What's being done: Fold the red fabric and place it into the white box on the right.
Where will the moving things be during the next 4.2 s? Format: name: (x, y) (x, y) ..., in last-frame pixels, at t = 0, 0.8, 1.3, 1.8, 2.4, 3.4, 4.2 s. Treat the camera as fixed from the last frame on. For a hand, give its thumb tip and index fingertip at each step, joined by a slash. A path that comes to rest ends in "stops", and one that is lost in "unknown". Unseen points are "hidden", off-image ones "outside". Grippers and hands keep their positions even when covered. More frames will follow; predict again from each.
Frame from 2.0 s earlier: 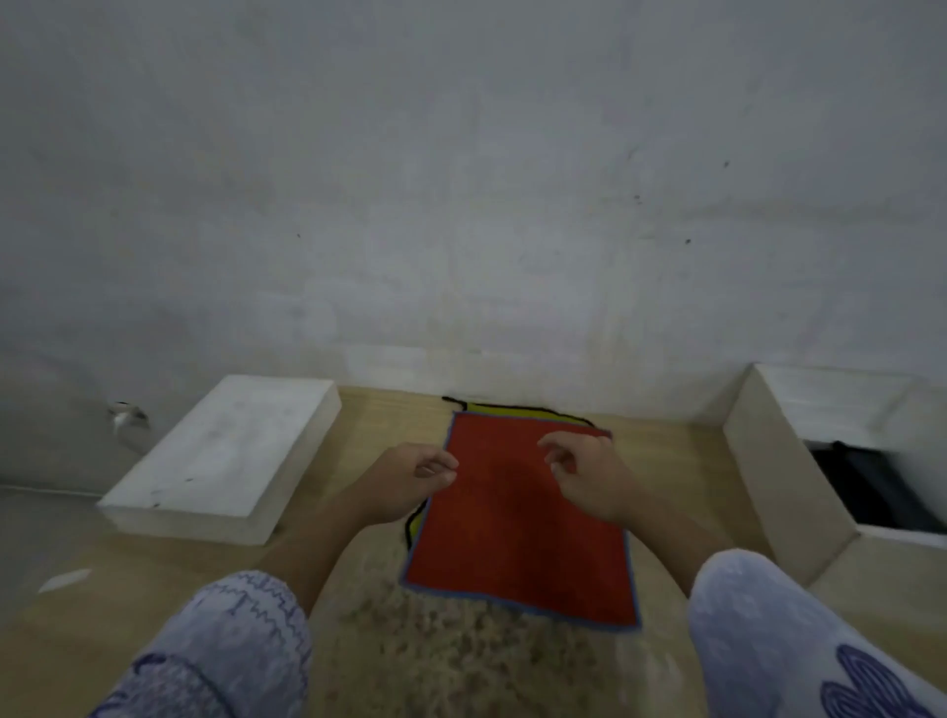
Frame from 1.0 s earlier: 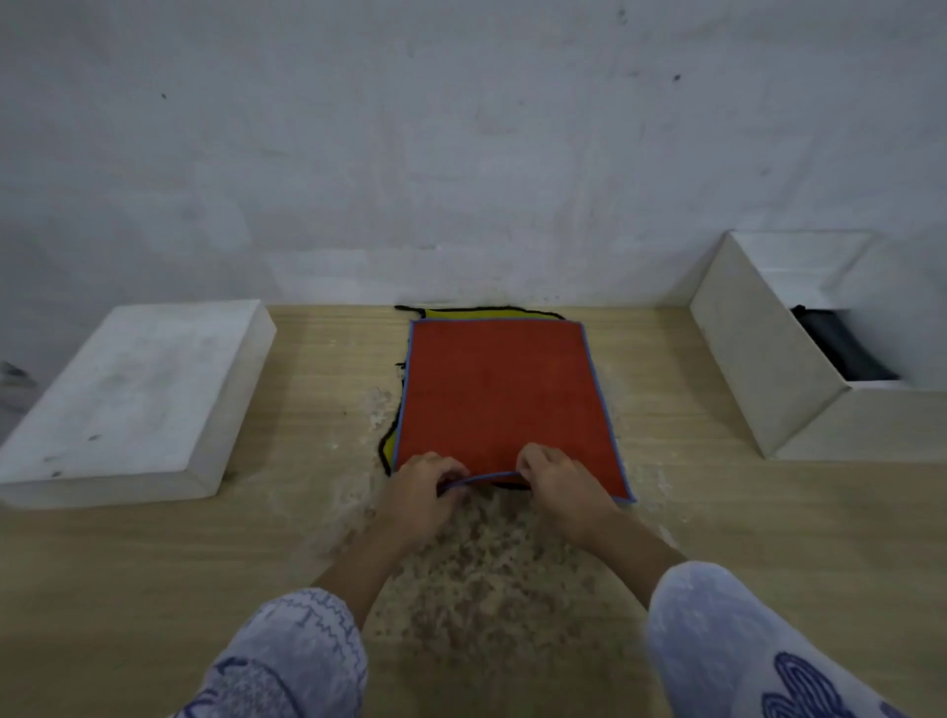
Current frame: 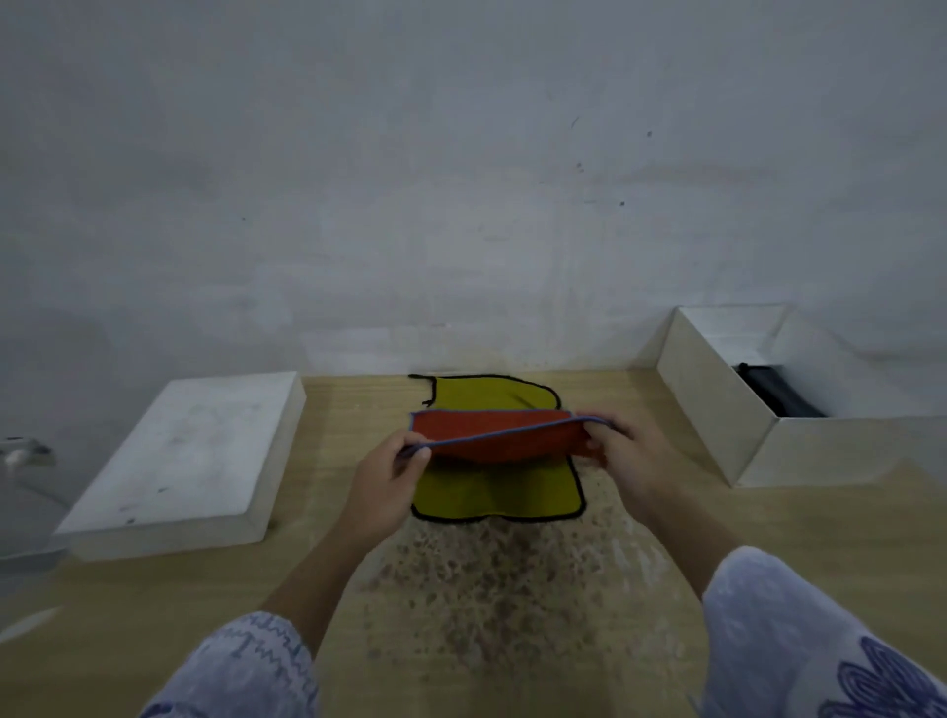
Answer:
red cloth with blue trim: (503, 438) outside outside (528, 641) (511, 638) (508, 555) (505, 564)
left hand: (424, 449)/(431, 450) outside outside/(431, 716) (442, 596)/(420, 543) (473, 616)/(453, 578) (429, 493)/(427, 486) (404, 644)/(421, 629)
right hand: (586, 422)/(571, 414) outside (701, 694)/(699, 703) (613, 581)/(620, 552) (554, 605)/(559, 577) (583, 498)/(580, 490) (624, 635)/(597, 621)

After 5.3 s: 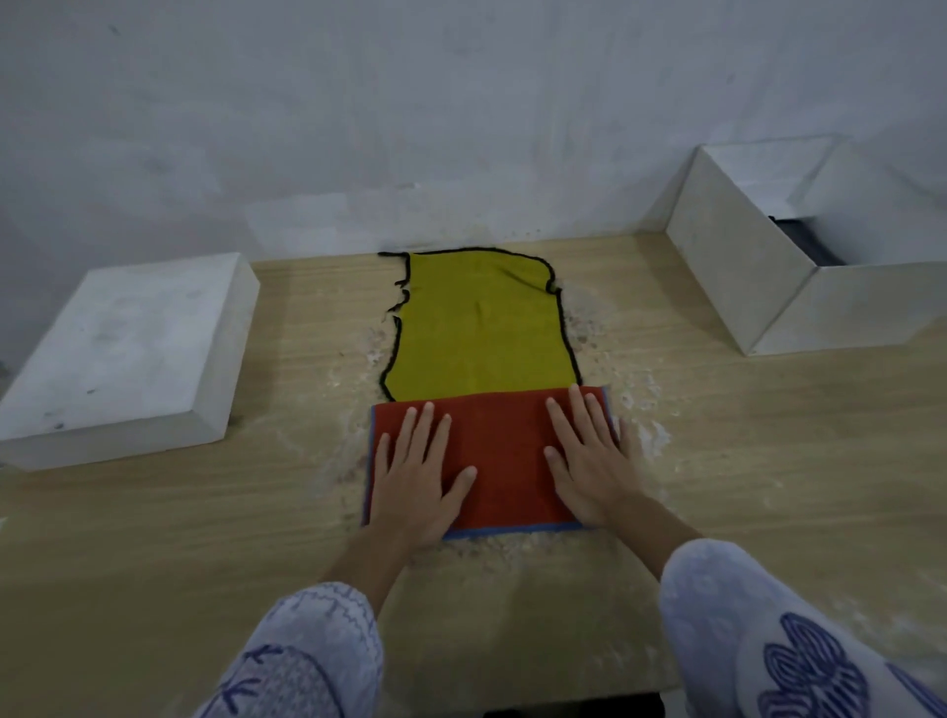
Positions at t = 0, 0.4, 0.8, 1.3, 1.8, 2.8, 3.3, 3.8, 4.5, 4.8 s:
red cloth with blue trim: (496, 462) (496, 462) (504, 463) (465, 463) (433, 465) (431, 464) (431, 464) (431, 464) (455, 494) (454, 495)
left hand: (476, 468)/(442, 407) (472, 465)/(433, 406) (452, 428)/(447, 410) (465, 428)/(478, 412) (398, 457)/(378, 407) (410, 463)/(380, 408) (381, 467)/(380, 410) (386, 532)/(398, 496) (402, 555)/(418, 519) (409, 518)/(414, 514)
right hand: (548, 439)/(555, 394) (581, 435)/(633, 412) (578, 439)/(592, 442) (509, 437)/(488, 416) (449, 484)/(448, 432) (447, 436)/(465, 407) (475, 471)/(469, 412) (487, 513)/(478, 497) (518, 517)/(511, 523) (495, 562)/(502, 501)

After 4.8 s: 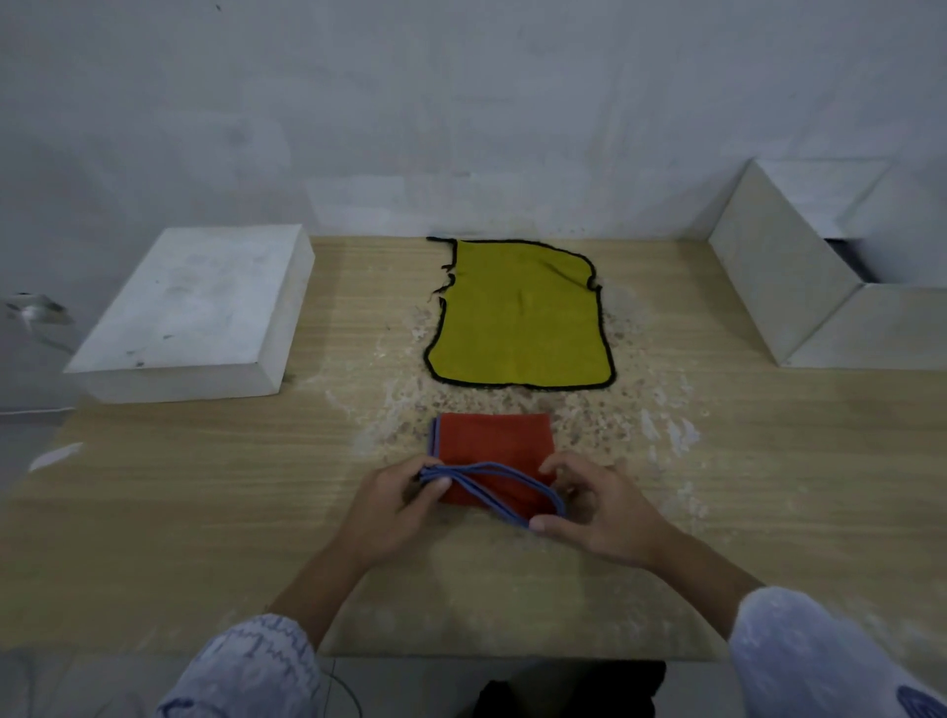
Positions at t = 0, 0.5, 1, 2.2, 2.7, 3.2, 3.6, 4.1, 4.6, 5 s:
red cloth with blue trim: (494, 462) (494, 457) (484, 454) (502, 453) (526, 391) (671, 230) (800, 204) (941, 194) (803, 226) (777, 261)
left hand: (452, 478)/(455, 476) (441, 438)/(443, 457) (438, 413)/(423, 438) (482, 427)/(475, 402) (528, 395)/(527, 380) (662, 174)/(666, 164) (789, 156)/(793, 146) (854, 189)/(833, 176) (827, 209)/(846, 174) (821, 211)/(835, 174)
right hand: (529, 525)/(538, 472) (536, 443)/(535, 443) (519, 404)/(532, 403) (526, 439)/(547, 426) (531, 344)/(540, 321) (718, 170)/(673, 188) (807, 190)/(777, 180) outside/(932, 160) (804, 219)/(789, 215) (776, 255)/(759, 255)

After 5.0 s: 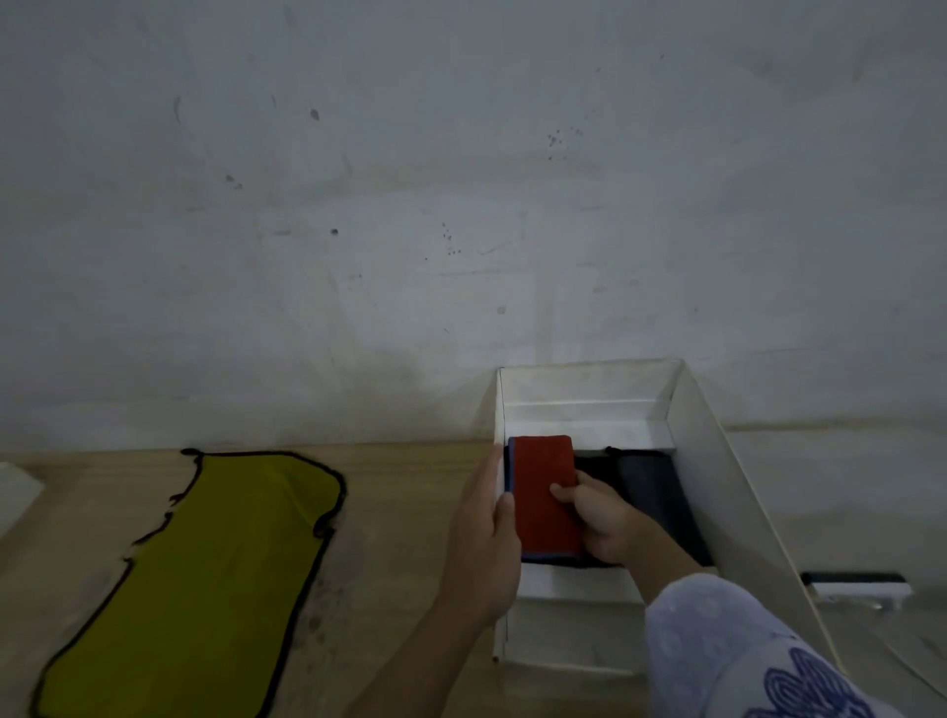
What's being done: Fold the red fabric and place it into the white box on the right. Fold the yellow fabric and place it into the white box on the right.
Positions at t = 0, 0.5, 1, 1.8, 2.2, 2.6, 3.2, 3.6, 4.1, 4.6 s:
red cloth with blue trim: (543, 496) (543, 503) (545, 502) (546, 503) (534, 493) (537, 496) (498, 512) hidden hidden hidden
yellow cloth with dark backing: (215, 580) (215, 580) (215, 580) (215, 580) (215, 580) (215, 580) (215, 580) (215, 580) (215, 580) (192, 580)
left hand: (507, 484)/(511, 438) (508, 484)/(508, 435) (506, 484)/(506, 436) (504, 485)/(498, 439) (509, 484)/(511, 434) (506, 483)/(504, 437) (307, 536)/(322, 497) (46, 635)/(79, 590) (27, 713)/(68, 683) (20, 685)/(41, 700)
right hand: (546, 485)/(538, 476) (529, 492)/(524, 430) (564, 473)/(581, 428) (551, 526)/(576, 502) (510, 517)/(508, 455) (501, 522)/(510, 459) (394, 523)/(373, 478) (184, 637)/(186, 614) outside/(229, 683) (205, 699)/(203, 691)

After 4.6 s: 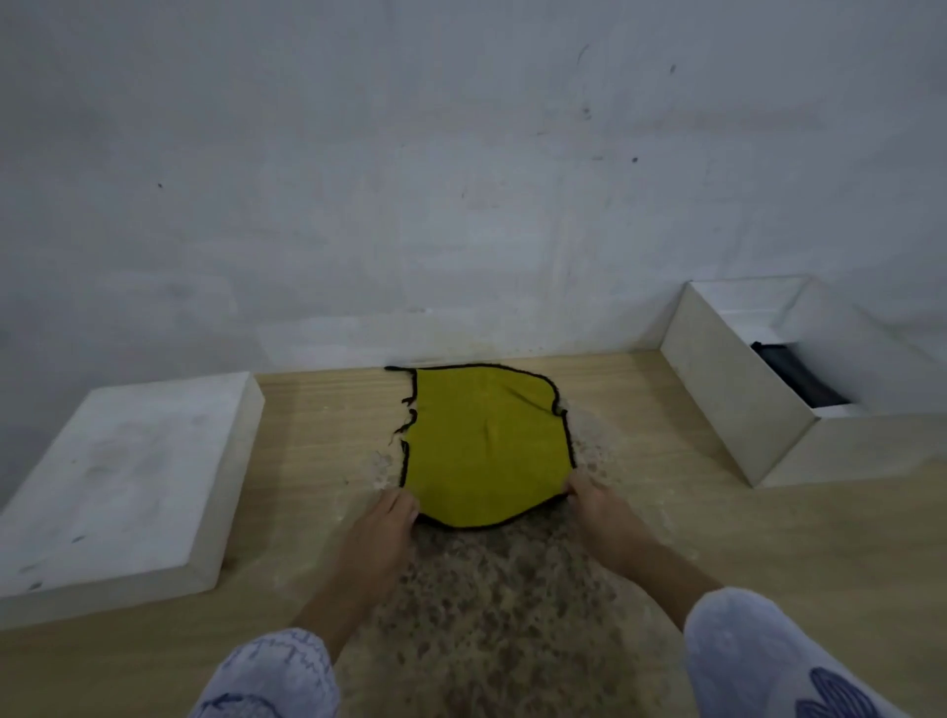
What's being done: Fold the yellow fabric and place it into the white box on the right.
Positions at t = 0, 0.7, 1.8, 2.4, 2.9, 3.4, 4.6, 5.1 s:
yellow cloth with dark backing: (485, 444) (526, 597) (511, 585) (506, 588) (519, 586) (517, 587) (505, 593) (500, 590)
left hand: (415, 508)/(414, 528) (443, 715)/outside (492, 586)/(478, 550) (492, 580)/(469, 514) (505, 571)/(486, 508) (479, 569)/(476, 528) (448, 587)/(423, 536) (393, 547)/(391, 533)
right hand: (570, 501)/(562, 499) (651, 633)/(661, 662) (547, 551)/(543, 515) (528, 532)/(521, 482) (565, 538)/(565, 503) (604, 542)/(617, 541) (594, 559)/(596, 523) (593, 516)/(593, 498)

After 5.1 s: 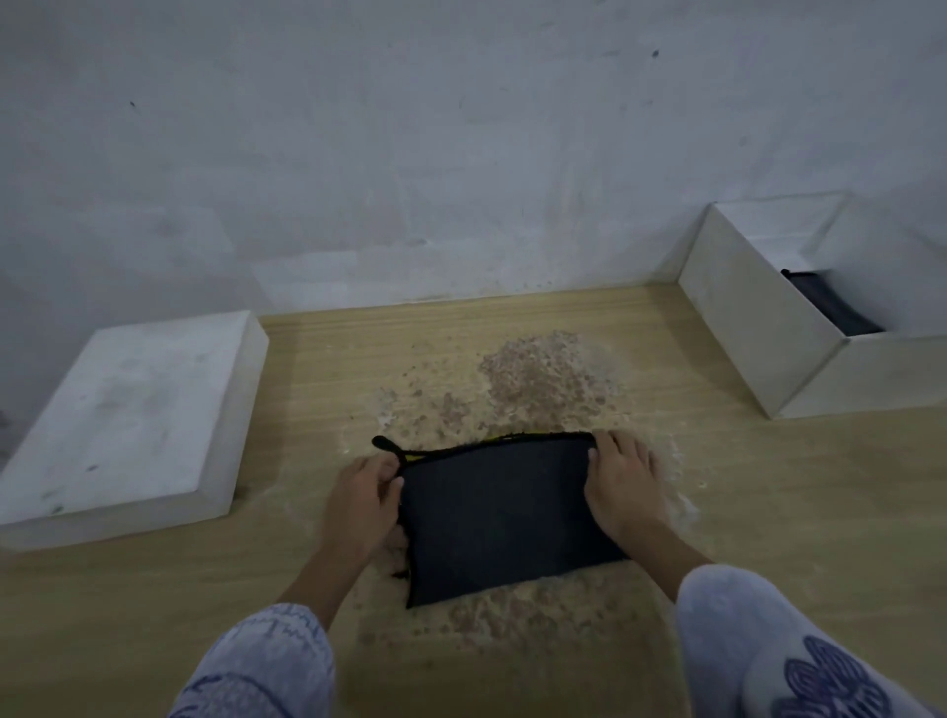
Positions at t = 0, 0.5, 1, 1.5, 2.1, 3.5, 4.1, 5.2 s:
yellow cloth with dark backing: (503, 517) (515, 506) (504, 505) (520, 504) (504, 442) (474, 458) (477, 459) (463, 443)
left hand: (397, 477)/(396, 464) (396, 454)/(399, 455) (464, 510)/(432, 450) (503, 441)/(502, 418) (460, 365)/(473, 379) (409, 482)/(405, 493) (432, 418)/(432, 401) (463, 448)/(460, 432)
right hand: (597, 446)/(598, 429) (606, 430)/(603, 432) (556, 484)/(579, 428) (536, 568)/(523, 540) (587, 426)/(575, 419) (537, 459)/(538, 464) (520, 418)/(528, 402) (479, 426)/(485, 406)

